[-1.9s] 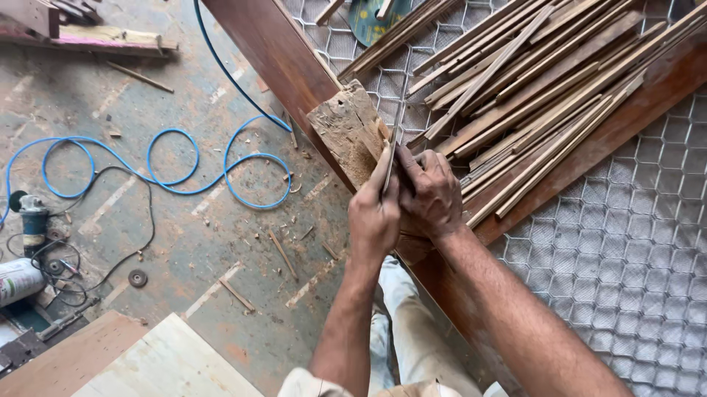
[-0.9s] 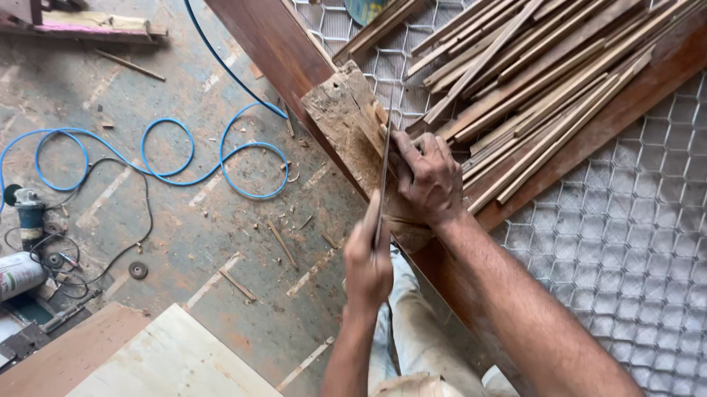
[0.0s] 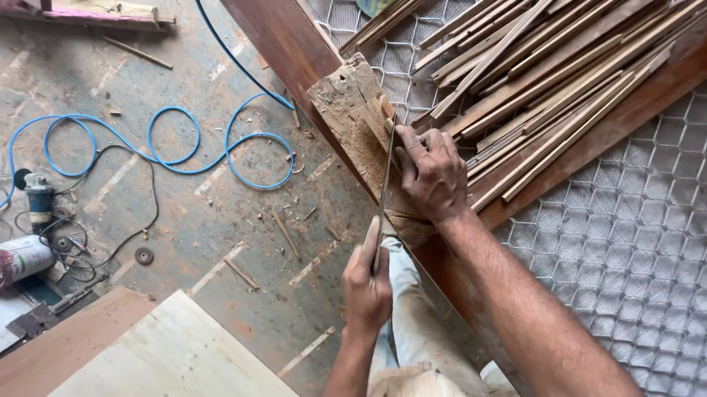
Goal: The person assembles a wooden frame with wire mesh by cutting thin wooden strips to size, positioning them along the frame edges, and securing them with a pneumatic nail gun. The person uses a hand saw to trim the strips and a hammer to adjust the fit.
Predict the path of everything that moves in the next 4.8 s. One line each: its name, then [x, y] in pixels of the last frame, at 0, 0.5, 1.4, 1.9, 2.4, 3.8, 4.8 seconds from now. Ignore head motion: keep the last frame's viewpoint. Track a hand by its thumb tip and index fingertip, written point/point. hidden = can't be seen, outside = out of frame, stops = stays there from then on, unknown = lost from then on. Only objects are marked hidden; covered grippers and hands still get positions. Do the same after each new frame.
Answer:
hand saw with red handle: [384, 198] [386, 213] [281, 354] [303, 382] outside [516, 300] [500, 297]
thin wooden strip: [425, 276] [432, 281] [485, 329] outside outside outside outside
left hand: [384, 239]/[375, 209] [388, 237]/[378, 203] [303, 356]/[295, 348] outside outside [503, 332]/[496, 320] [477, 333]/[491, 325]
right hand: [399, 148]/[402, 127] [399, 146]/[400, 125] [426, 218]/[430, 206] unknown

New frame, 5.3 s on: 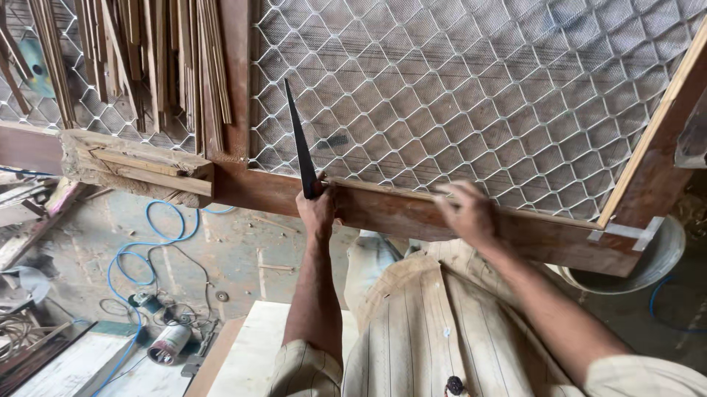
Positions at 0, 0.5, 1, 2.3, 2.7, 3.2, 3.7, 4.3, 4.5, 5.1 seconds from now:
hand saw with red handle: [304, 154] [259, 182] [147, 287] [109, 212] [108, 181] [138, 165] [144, 166] [125, 174] [137, 180] [145, 200]
thin wooden strip: [453, 201] [422, 206] [312, 257] [204, 166] [198, 164] [179, 168] [189, 170] [220, 200] [225, 202] [225, 206]
left hand: [330, 183]/[322, 171] [298, 202]/[289, 189] [190, 288]/[192, 271] [130, 221]/[136, 214] [132, 200]/[116, 191] [160, 188]/[145, 178] [166, 187]/[151, 177] [137, 186]/[128, 176] [154, 198]/[143, 188] [159, 209]/[142, 201]
right hand: [438, 198]/[440, 187] [384, 196]/[383, 188] [275, 264]/[266, 255] [172, 166]/[154, 157] [165, 166]/[156, 157] [149, 163]/[135, 155] [156, 165]/[139, 154] [160, 163]/[149, 153] stops

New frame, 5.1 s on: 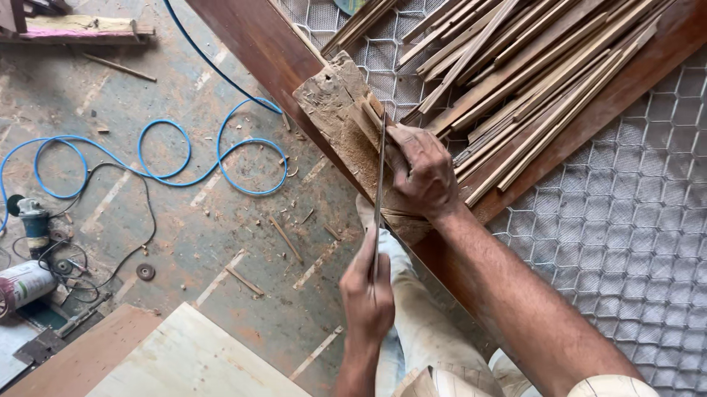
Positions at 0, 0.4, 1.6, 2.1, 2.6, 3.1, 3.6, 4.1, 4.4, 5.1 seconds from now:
hand saw with red handle: [379, 198] [378, 186] [383, 195] [378, 192] [311, 271] [310, 271] [374, 180] [461, 51] stops
thin wooden strip: [429, 273] [427, 268] [432, 270] [431, 271] [441, 285] [463, 263] [433, 319] outside outside outside
left hand: [387, 226]/[374, 195] [383, 223]/[372, 191] [388, 236]/[378, 206] [387, 214]/[375, 181] [330, 312]/[324, 293] [315, 287]/[296, 260] [365, 248]/[364, 205] [523, 326]/[528, 317] [531, 364]/[549, 355] [527, 366]/[540, 375]
right hand: [389, 143]/[392, 128] [389, 141]/[391, 126] [392, 138]/[392, 122] [394, 140]/[392, 125] [388, 149]/[391, 139] [397, 172]/[402, 157] [414, 273]/[413, 264] [422, 332]/[448, 334] [452, 361]/[472, 344] outside

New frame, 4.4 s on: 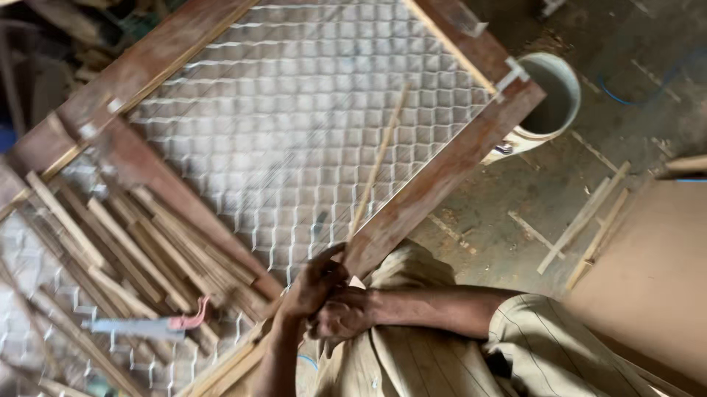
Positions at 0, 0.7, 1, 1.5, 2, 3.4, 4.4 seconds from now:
thin wooden strip: [376, 171] [422, 190] [419, 196] [421, 193] [418, 194] [414, 206] [427, 185]
left hand: [342, 271]/[344, 246] [384, 221]/[393, 206] [375, 226]/[385, 216] [376, 225]/[382, 216] [373, 220]/[379, 215] [344, 254]/[339, 256] [360, 245]/[358, 245]
right hand: [322, 354]/[314, 336] [447, 168]/[445, 177] [448, 169]/[447, 182] [447, 169]/[447, 183] [450, 167]/[449, 182] [462, 168]/[466, 178] [376, 241]/[372, 243]

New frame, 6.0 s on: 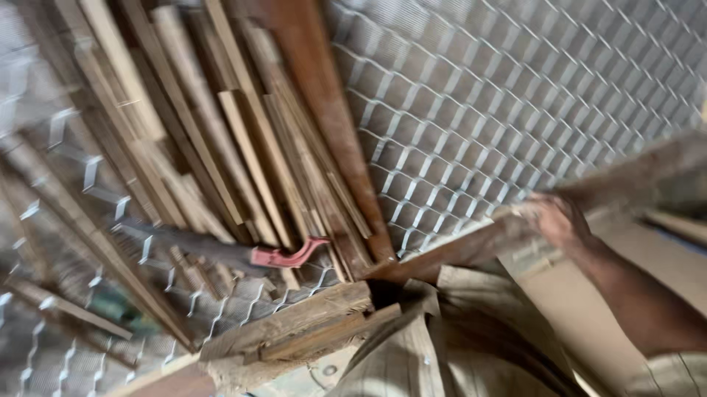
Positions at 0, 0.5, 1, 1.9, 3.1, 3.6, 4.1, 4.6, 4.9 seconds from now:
thin wooden strip: [591, 176] [572, 165] [585, 167] [583, 148] [557, 179] [576, 185] [596, 182] stops
red and gray pneumatic nail gun: hidden hidden [216, 205] [444, 193] [506, 166] [608, 121] [622, 117] [613, 123] [614, 121]
right hand: [529, 213]/[517, 202] [496, 207]/[492, 201] [484, 200]/[495, 199] [484, 200]/[483, 191] [610, 157]/[626, 192] [610, 164]/[641, 193] [601, 173]/[644, 191] [604, 174]/[639, 193] [608, 173]/[639, 189]

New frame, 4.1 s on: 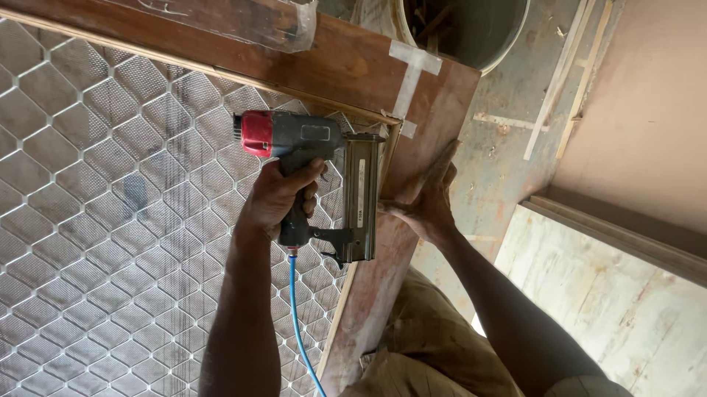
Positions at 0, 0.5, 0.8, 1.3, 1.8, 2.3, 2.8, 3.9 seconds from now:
thin wooden strip: [356, 259] [359, 264] [358, 262] [358, 230] [360, 222] [365, 218] [361, 206] [351, 241]
red and gray pneumatic nail gun: [315, 171] [317, 177] [315, 175] [290, 239] [279, 263] [283, 260] [269, 299] outside
left hand: [325, 163]/[324, 172] [321, 173]/[315, 182] [323, 170]/[315, 183] [297, 235]/[294, 243] [287, 266]/[288, 260] [297, 274]/[286, 253] [284, 315]/[276, 288] [306, 377]/[299, 366]
right hand: [377, 207]/[463, 146] [377, 212]/[461, 153] [380, 206]/[455, 148] [380, 176]/[452, 125] [371, 174]/[461, 114] [380, 168]/[459, 117] [357, 219]/[431, 161] [353, 261]/[345, 243]

